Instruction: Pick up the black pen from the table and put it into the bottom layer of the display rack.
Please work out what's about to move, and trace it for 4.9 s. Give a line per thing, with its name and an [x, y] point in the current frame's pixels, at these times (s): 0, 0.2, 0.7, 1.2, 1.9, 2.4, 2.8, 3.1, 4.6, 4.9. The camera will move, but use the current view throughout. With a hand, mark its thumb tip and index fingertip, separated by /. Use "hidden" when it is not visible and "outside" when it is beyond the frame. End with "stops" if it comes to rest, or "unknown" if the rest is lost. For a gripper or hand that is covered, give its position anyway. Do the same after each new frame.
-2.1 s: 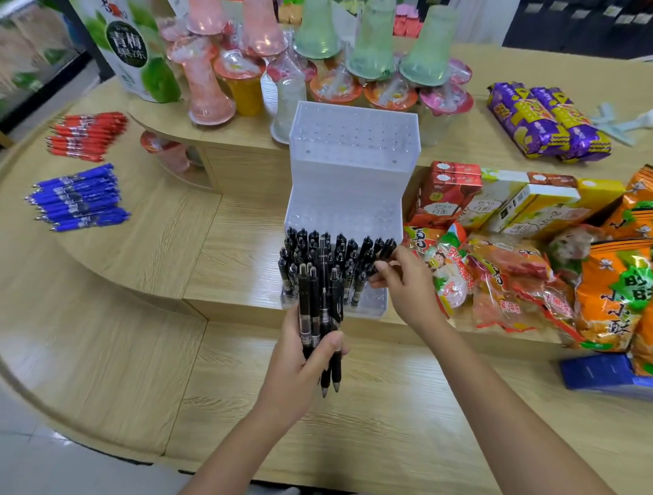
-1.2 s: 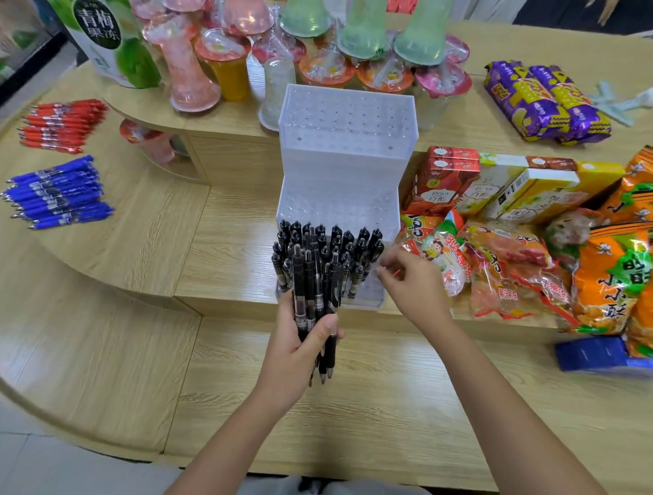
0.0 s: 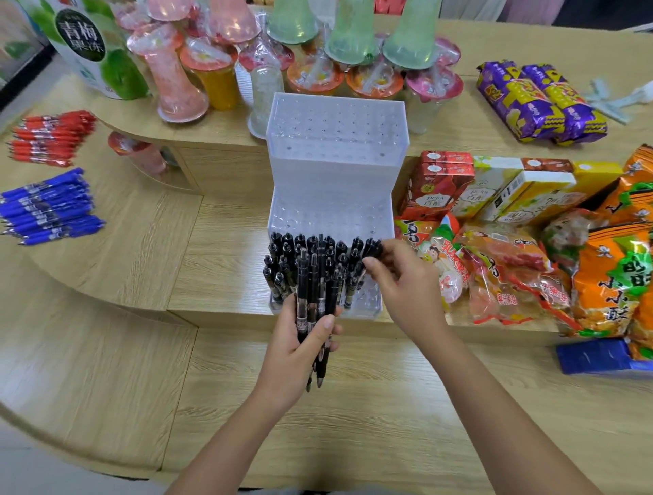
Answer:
bunch of black pens: [316, 306] [318, 306] [315, 310] [340, 315] [318, 318] [324, 312] [345, 334] [318, 331] [337, 325] [334, 321]
black pen: hidden hidden hidden [358, 313] [377, 264] [367, 270] hidden hidden hidden hidden
black pen: hidden hidden hidden hidden hidden hidden [365, 309] [397, 283] hidden hidden
black pen: hidden hidden hidden hidden hidden hidden hidden hidden [434, 250] [392, 254]
left hand: [330, 317]/[328, 298] [331, 317]/[329, 297] [330, 319]/[328, 299] [358, 325]/[356, 298] [330, 328]/[333, 328] [338, 325]/[342, 322] [367, 337]/[366, 326] [344, 332]/[341, 325] [353, 325]/[363, 313] [352, 321]/[359, 310]
right hand: [368, 258]/[375, 247] [366, 261]/[371, 250] [360, 276]/[357, 265] [353, 299]/[360, 301] [381, 257]/[382, 247] [367, 279]/[372, 273] [360, 282]/[357, 279] [425, 244]/[416, 243] [449, 225]/[449, 223] [395, 239]/[399, 230]

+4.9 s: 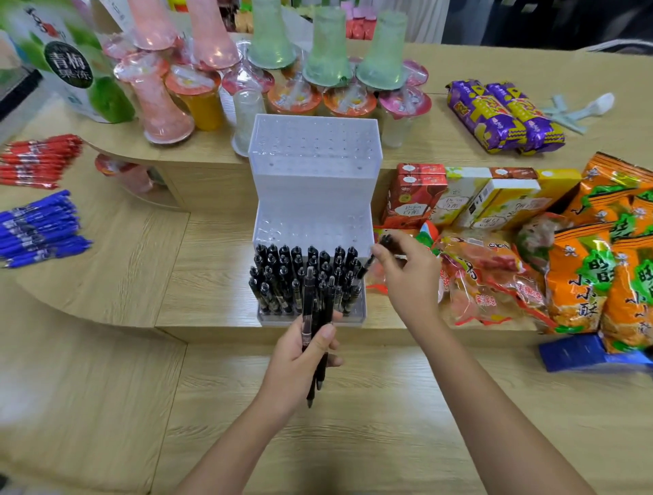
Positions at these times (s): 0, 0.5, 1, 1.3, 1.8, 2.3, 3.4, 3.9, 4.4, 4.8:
bunch of black pens: [317, 327] [323, 323] [338, 330] [322, 317] [319, 318] [347, 330] [327, 339] [343, 339] [345, 322] [362, 279]
black pen: [371, 260] [357, 268] hidden hidden hidden hidden hidden hidden hidden hidden
black pen: hidden hidden [354, 322] [391, 268] [357, 279] hidden hidden hidden hidden hidden
black pen: hidden hidden hidden hidden hidden [355, 305] [363, 287] [370, 304] [363, 287] hidden
left hand: [334, 326]/[342, 315] [338, 319]/[348, 303] [359, 331]/[362, 328] [339, 331]/[350, 319] [336, 321]/[349, 314] [369, 327]/[367, 342] [338, 330]/[349, 323] [352, 329]/[359, 314] [354, 311]/[352, 293] [374, 282]/[372, 266]
right hand: [374, 246]/[378, 238] [374, 266]/[373, 257] [356, 305]/[361, 298] [408, 243]/[409, 242] [362, 276]/[364, 266] [348, 297]/[346, 289] [366, 283]/[373, 267] [372, 319]/[377, 298] [369, 273]/[369, 267] [369, 275]/[362, 266]

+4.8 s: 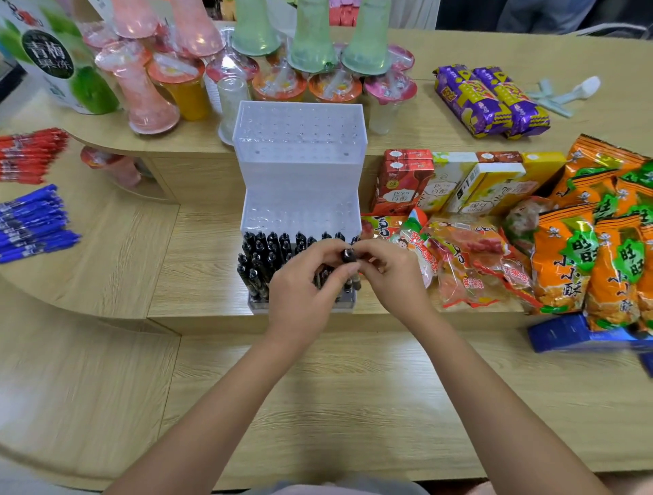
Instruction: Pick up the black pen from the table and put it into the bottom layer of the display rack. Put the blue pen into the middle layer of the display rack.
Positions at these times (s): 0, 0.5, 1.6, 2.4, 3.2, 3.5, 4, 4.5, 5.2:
bunch of black pens: [347, 261] [356, 283] hidden hidden hidden hidden hidden hidden hidden
left hand: [359, 264]/[356, 248] [361, 280]/[355, 272] [292, 389]/[300, 378] outside outside outside outside outside outside/[28, 197]
right hand: [356, 259]/[350, 251] [354, 261]/[352, 248] [339, 384]/[334, 386] outside outside outside outside outside/[15, 255] [21, 227]/[57, 252]

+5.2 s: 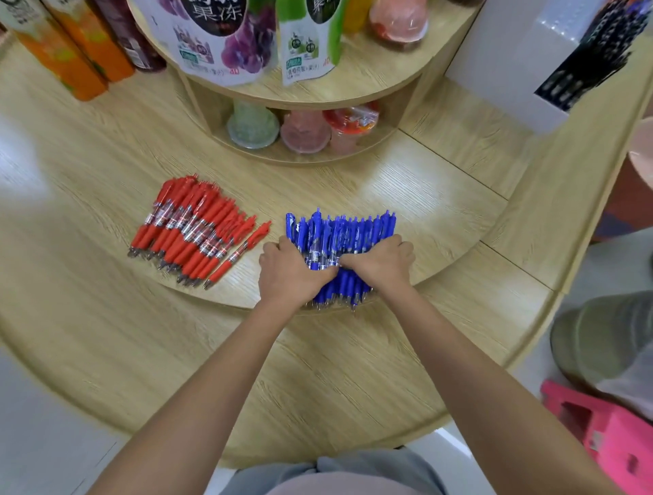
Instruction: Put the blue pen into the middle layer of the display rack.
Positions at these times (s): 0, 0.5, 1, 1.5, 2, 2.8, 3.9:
bunch of blue pens: [365, 255] [370, 255] [371, 252] [373, 252] [390, 251] [369, 247] [360, 256]
left hand: [339, 265]/[289, 243] [352, 267]/[290, 235] [352, 265]/[293, 232] [348, 271]/[293, 235] [349, 275]/[297, 238] [349, 265]/[307, 241] [327, 262]/[300, 246]
right hand: [342, 256]/[390, 240] [346, 257]/[397, 237] [348, 250]/[392, 234] [357, 247]/[387, 234] [377, 255]/[392, 245] [355, 253]/[353, 244] [344, 266]/[351, 257]

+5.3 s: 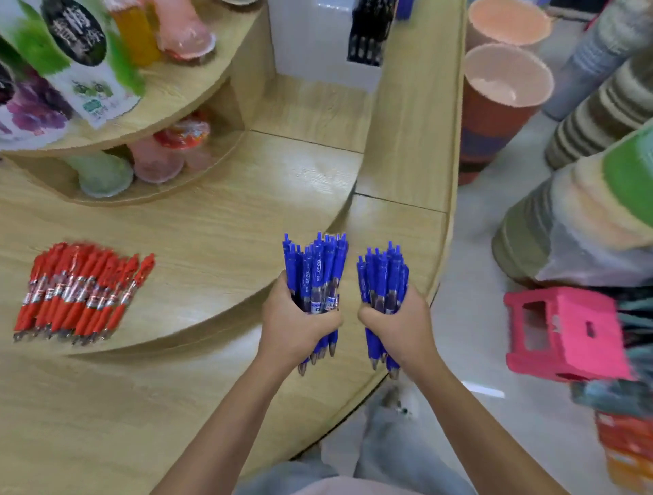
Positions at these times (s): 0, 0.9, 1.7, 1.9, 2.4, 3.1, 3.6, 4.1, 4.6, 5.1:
bunch of blue pens: [314, 296] [536, 150] [522, 43] [489, 61] [413, 112] [396, 125] [398, 127] [418, 84] outside outside
bunch of blue pens: [383, 304] [564, 172] [522, 51] [479, 54] [411, 115] [389, 131] [391, 135] stops
left hand: [335, 315]/[318, 288] [555, 162]/[546, 135] [532, 50]/[521, 35] [499, 63]/[483, 54] [423, 105]/[409, 114] [401, 118]/[393, 129] [401, 125]/[395, 130] [421, 75]/[414, 76] outside outside
right hand: [362, 310]/[377, 303] [585, 151]/[607, 139] [543, 26]/[549, 12] [500, 34]/[504, 20] [421, 98]/[415, 93] [399, 115]/[393, 106] [398, 115]/[389, 105] [411, 64]/[406, 64] outside outside

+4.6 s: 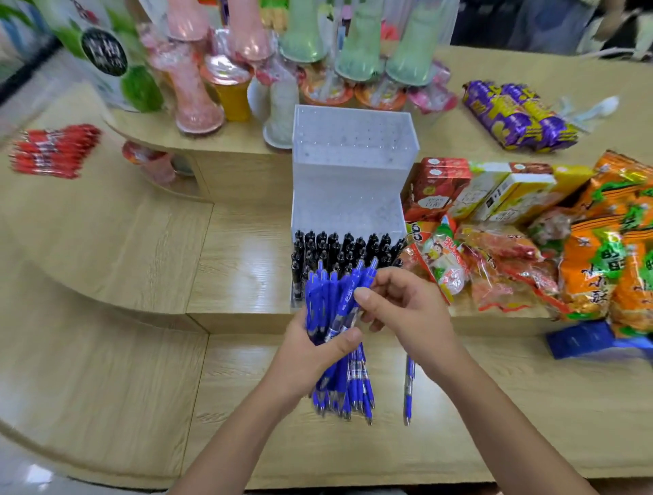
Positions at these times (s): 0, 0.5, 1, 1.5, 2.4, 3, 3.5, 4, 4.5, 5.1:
bunch of blue pens: [329, 329] [262, 273] [253, 242] [263, 227] [255, 243] [252, 243] [261, 243] [247, 256] [249, 250] [271, 247]
blue pen: [349, 301] [337, 173] [305, 166] [292, 170] stops
blue pen: hidden hidden hidden hidden [297, 142] [288, 174] stops
blue pen: hidden hidden hidden hidden hidden hidden [270, 236] [311, 152] [295, 190] [288, 179]
left hand: [368, 331]/[351, 308] [286, 252]/[289, 260] [274, 226]/[275, 231] [284, 216]/[281, 216] [280, 233]/[274, 232] [276, 231]/[271, 228] [291, 233]/[287, 225] [268, 241]/[270, 238] [266, 237]/[270, 232] [291, 238]/[295, 231]
right hand: [355, 296]/[363, 299] [345, 138]/[344, 137] [306, 152]/[310, 155] [302, 160]/[303, 170] [315, 121]/[318, 121] [297, 168]/[311, 166] [272, 214]/[270, 217] [326, 126]/[324, 125] [296, 180]/[300, 176] [278, 215]/[277, 220]

